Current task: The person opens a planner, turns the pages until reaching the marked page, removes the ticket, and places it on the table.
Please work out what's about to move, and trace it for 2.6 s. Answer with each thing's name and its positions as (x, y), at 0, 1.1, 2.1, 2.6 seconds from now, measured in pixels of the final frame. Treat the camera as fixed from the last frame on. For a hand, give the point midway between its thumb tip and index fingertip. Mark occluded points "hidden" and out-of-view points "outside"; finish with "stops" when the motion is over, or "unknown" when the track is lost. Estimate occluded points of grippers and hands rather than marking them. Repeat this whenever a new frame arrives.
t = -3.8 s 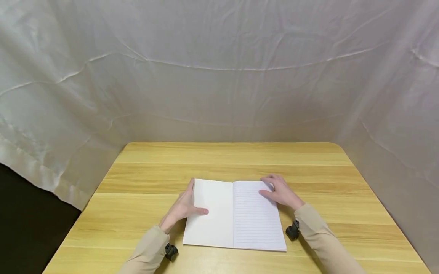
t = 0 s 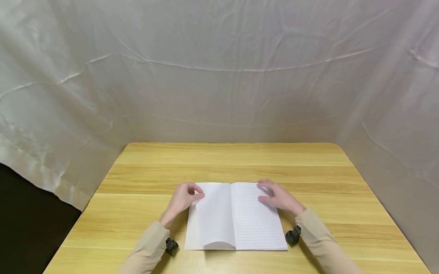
left hand: (205, 194) (201, 188) (204, 186) (214, 182)

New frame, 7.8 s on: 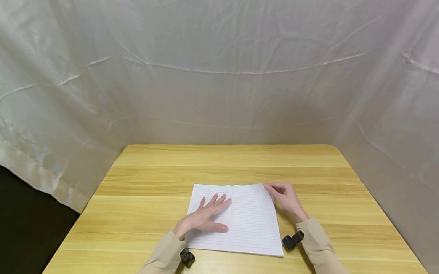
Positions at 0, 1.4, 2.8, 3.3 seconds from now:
left hand: (230, 213) (230, 196) (203, 196) (197, 192)
right hand: (266, 186) (251, 203) (264, 192) (262, 189)

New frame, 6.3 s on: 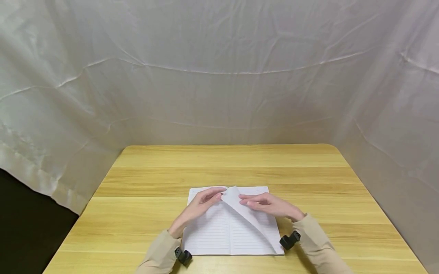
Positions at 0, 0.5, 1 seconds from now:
right hand: (246, 203) (247, 201) (257, 193)

